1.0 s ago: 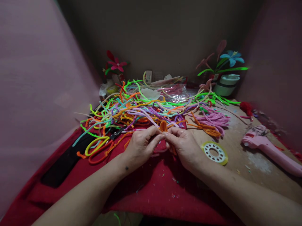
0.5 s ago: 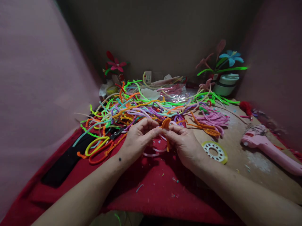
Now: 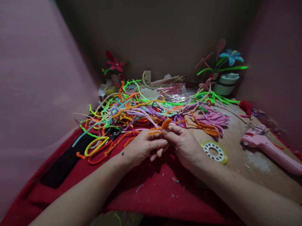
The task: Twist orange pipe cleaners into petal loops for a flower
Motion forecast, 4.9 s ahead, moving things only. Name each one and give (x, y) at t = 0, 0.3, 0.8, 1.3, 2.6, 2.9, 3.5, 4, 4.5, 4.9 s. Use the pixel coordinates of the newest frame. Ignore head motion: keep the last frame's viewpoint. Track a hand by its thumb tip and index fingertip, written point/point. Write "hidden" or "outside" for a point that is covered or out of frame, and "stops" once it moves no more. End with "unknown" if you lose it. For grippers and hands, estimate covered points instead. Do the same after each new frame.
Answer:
left hand: (169, 143)/(167, 148) (169, 145)/(166, 151) (168, 139)/(168, 144) (169, 141)/(171, 144) (161, 131)/(160, 135) (158, 128)/(156, 135) (162, 133)/(163, 132) (161, 135)/(162, 136) stops
right hand: (163, 130)/(163, 134) (163, 130)/(165, 133) (166, 126)/(168, 129) (167, 126)/(169, 127) (164, 130)/(164, 133) (163, 129)/(162, 128) (163, 128)/(163, 134) (162, 133)/(166, 139) stops

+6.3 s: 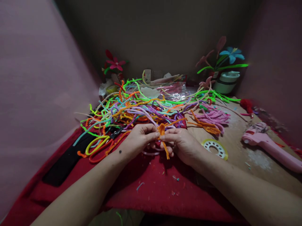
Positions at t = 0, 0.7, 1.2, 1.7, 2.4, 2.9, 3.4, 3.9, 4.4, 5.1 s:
orange pipe cleaner petal loop: (162, 132) (162, 131) (165, 128) (165, 128) (165, 129) (166, 128) stops
left hand: (162, 135)/(160, 138) (163, 133)/(162, 139) (166, 134)/(163, 140) (165, 135)/(162, 133) (163, 133)/(161, 139) (162, 138)/(161, 142) (162, 132)/(162, 131) (162, 132)/(161, 131) (163, 133)/(158, 140) (161, 135)/(159, 140)
right hand: (160, 138)/(162, 141) (161, 136)/(163, 139) (161, 133)/(167, 136) (161, 134)/(166, 136) (163, 135)/(164, 136) (164, 136)/(168, 138) (164, 131)/(168, 135) (164, 130)/(166, 133) (163, 132)/(162, 131) (162, 130)/(166, 134)

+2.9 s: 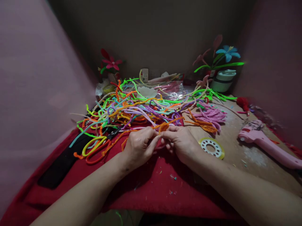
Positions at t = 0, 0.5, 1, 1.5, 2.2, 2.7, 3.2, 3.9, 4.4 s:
orange pipe cleaner petal loop: (163, 127) (163, 126) (162, 126) (162, 125) (162, 126) (160, 127) (164, 125) (166, 124) (166, 121)
left hand: (160, 138)/(159, 142) (160, 132)/(159, 131) (159, 132)/(159, 131) (160, 132)/(155, 140) (158, 134)/(157, 140) (157, 130)/(161, 141) (159, 138)/(160, 139) (156, 137)/(157, 134) (158, 134)/(159, 140)
right hand: (161, 135)/(165, 137) (161, 131)/(166, 134) (161, 130)/(164, 133) (160, 131)/(159, 130) (159, 130)/(163, 133) (159, 131)/(164, 138) (161, 130)/(166, 135) (163, 126)/(173, 133) (161, 125)/(167, 132)

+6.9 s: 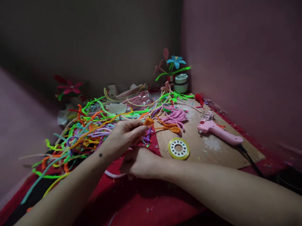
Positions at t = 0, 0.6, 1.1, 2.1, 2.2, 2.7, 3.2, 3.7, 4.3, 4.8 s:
orange pipe cleaner petal loop: (149, 122) (176, 127) (176, 126) (173, 128) stops
long orange pipe cleaner: hidden hidden hidden (125, 146) (125, 146) (125, 146) (118, 148) (132, 139) (136, 137) (139, 139)
left hand: (149, 129)/(145, 137) (173, 131)/(175, 135) (171, 130)/(174, 131) (125, 130)/(126, 128) (119, 132)/(121, 132) (118, 152)/(117, 153) (113, 146)/(112, 151) (120, 151)/(123, 155) (125, 154)/(127, 159) (125, 152)/(128, 155)
right hand: (125, 171)/(126, 176) (123, 175)/(118, 178) (124, 177)/(116, 178) (122, 181)/(124, 184) (123, 181)/(124, 185) (123, 182)/(125, 187) (124, 181)/(125, 187) (120, 149)/(124, 150) (121, 146)/(128, 148) (123, 147)/(128, 150)

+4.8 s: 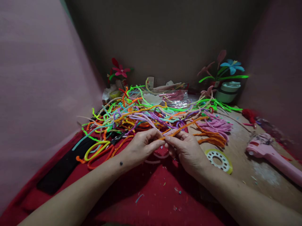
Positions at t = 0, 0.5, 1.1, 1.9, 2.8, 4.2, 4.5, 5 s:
long orange pipe cleaner: (174, 133) (177, 133) (181, 129) (182, 130) (175, 130) (189, 134) (189, 133) (183, 124)
left hand: (164, 141)/(164, 145) (165, 147)/(167, 147) (154, 128)/(169, 127) (160, 146)/(159, 148) (163, 149)/(157, 154) (169, 160)/(162, 164) (168, 158)/(165, 161) (159, 138)/(155, 145)
right hand: (165, 135)/(166, 140) (166, 135)/(168, 138) (170, 133)/(172, 135) (163, 140)/(165, 143) (174, 127)/(177, 133) (217, 96)/(228, 100) (220, 98)/(231, 100) (223, 96)/(231, 95)

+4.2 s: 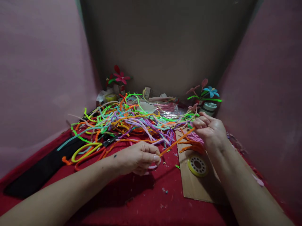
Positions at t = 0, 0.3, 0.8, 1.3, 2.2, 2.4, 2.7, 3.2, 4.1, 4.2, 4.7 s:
long orange pipe cleaner: (177, 141) (178, 141) (173, 133) (168, 139) (169, 142) (168, 148) (163, 142) (145, 129) (165, 112) (148, 128) (145, 121)
left hand: (162, 161)/(156, 165) (161, 159)/(158, 162) (154, 142)/(150, 149) (144, 148)/(137, 154) (163, 169)/(155, 175) (162, 183)/(152, 188) (160, 176)/(148, 180) (154, 144)/(152, 151) (156, 150)/(153, 156) (150, 131)/(151, 134) (148, 118)/(147, 120)
right hand: (200, 113)/(207, 117) (202, 115)/(209, 117) (204, 114)/(209, 114) (197, 118)/(199, 118) (176, 119)/(179, 116) (175, 116)/(177, 115) (170, 111)/(171, 109) (156, 125)/(154, 125) (161, 119)/(167, 124) (154, 125)/(158, 128) (147, 148)/(149, 154)

